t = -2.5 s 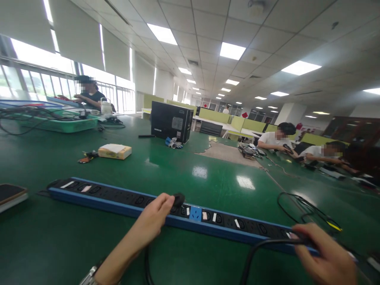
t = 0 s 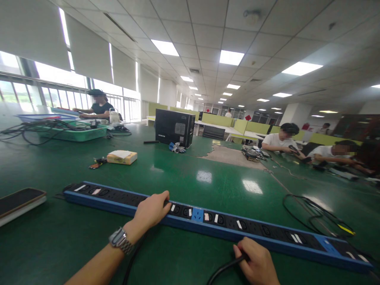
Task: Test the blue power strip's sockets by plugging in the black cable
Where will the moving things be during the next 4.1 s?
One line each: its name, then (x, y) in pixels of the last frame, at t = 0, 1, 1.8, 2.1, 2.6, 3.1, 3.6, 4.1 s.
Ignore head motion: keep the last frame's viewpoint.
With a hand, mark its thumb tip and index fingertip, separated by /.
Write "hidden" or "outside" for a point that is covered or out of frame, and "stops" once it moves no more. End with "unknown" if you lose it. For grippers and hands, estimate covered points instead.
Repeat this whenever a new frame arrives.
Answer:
black power cable with plug: (166, 203) (186, 201) (199, 204) (203, 209) (201, 208) (201, 208) (206, 179) (140, 165)
left hand: (170, 202)/(168, 202) (192, 200)/(190, 202) (199, 204)/(198, 205) (202, 209)/(203, 206) (202, 208)/(201, 205) (200, 207)/(200, 207) (212, 179)/(208, 180) (142, 164)/(141, 171)
right hand: (236, 248)/(239, 256) (234, 245)/(242, 261) (235, 244)/(243, 261) (235, 245)/(243, 262) (235, 245)/(243, 261) (234, 245)/(241, 259) (234, 244)/(241, 256) (225, 265)/(231, 269)

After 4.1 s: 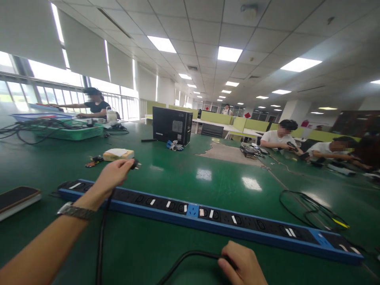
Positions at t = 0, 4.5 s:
black power cable with plug: (133, 164) (167, 192)
left hand: (136, 163)/(135, 170) (171, 189)/(173, 192)
right hand: (219, 261)/(225, 265) (239, 243)/(251, 259)

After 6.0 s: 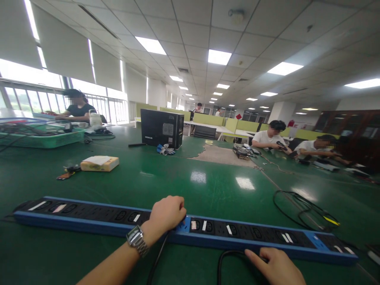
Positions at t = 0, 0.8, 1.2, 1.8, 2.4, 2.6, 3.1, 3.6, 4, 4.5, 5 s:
black power cable with plug: (180, 207) (184, 212) (186, 214) (186, 217) (187, 217) (188, 217) (187, 219) (185, 214) (182, 215) (188, 219) (200, 199)
left hand: (182, 210)/(181, 214) (185, 213)/(184, 216) (186, 213)/(185, 216) (187, 215)/(186, 216) (187, 217)/(187, 217) (187, 217)/(187, 217) (188, 220)/(186, 219) (187, 211)/(186, 212) (184, 214)/(184, 214) (188, 219)/(186, 218) (203, 200)/(204, 198)
right hand: (248, 248)/(262, 270) (247, 250)/(262, 273) (247, 250)/(263, 273) (247, 250)/(262, 273) (246, 249)/(261, 273) (246, 249)/(260, 272) (245, 249)/(260, 273) (245, 250)/(260, 273) (244, 251)/(261, 275) (244, 250)/(258, 274) (246, 249)/(260, 278)

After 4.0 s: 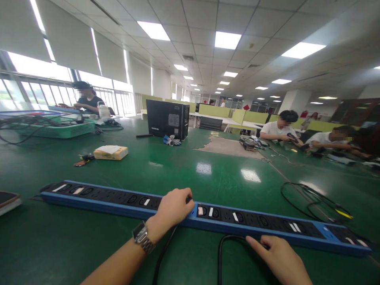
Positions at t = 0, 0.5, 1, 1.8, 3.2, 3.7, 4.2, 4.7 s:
black power cable with plug: (188, 200) (194, 204) (206, 187) (231, 212) stops
left hand: (191, 200)/(191, 200) (195, 204)/(193, 204) (209, 187)/(210, 186) (231, 210)/(229, 208) (215, 221)/(211, 206) (214, 220)/(211, 206) (214, 220)/(211, 206) (218, 224)/(214, 208)
right hand: (249, 236)/(265, 258) (249, 235)/(262, 257) (251, 234)/(264, 261) (295, 247)/(303, 263) (235, 208)/(234, 210) (229, 208)/(231, 208) (229, 210)/(231, 211) (228, 211)/(230, 210)

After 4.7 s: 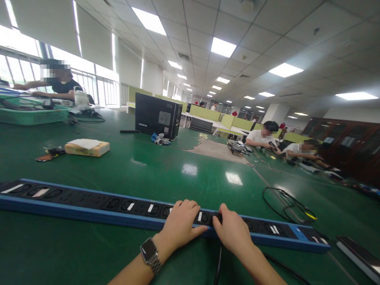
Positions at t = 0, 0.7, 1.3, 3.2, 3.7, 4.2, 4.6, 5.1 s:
black power cable with plug: (218, 218) (262, 224) (264, 225) (295, 203) (312, 217) (331, 231) (291, 225) (297, 228)
right hand: (217, 217)/(219, 216) (262, 217)/(264, 223) (265, 222)/(265, 223) (297, 206)/(296, 206) unknown

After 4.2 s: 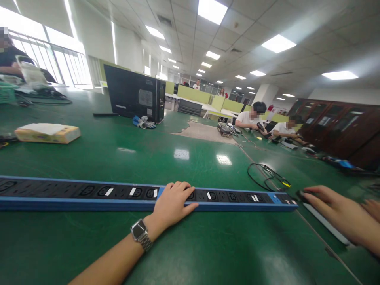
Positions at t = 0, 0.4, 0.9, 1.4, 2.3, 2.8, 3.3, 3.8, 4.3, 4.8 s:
black power cable with plug: (302, 196) (270, 194) (274, 196) (272, 197) (282, 198) (287, 199) (280, 194) (278, 196) (277, 198) (285, 187)
right hand: (298, 197)/(296, 195) (271, 193)/(272, 194) (272, 193)/(276, 198) (268, 195)/(272, 200) unknown

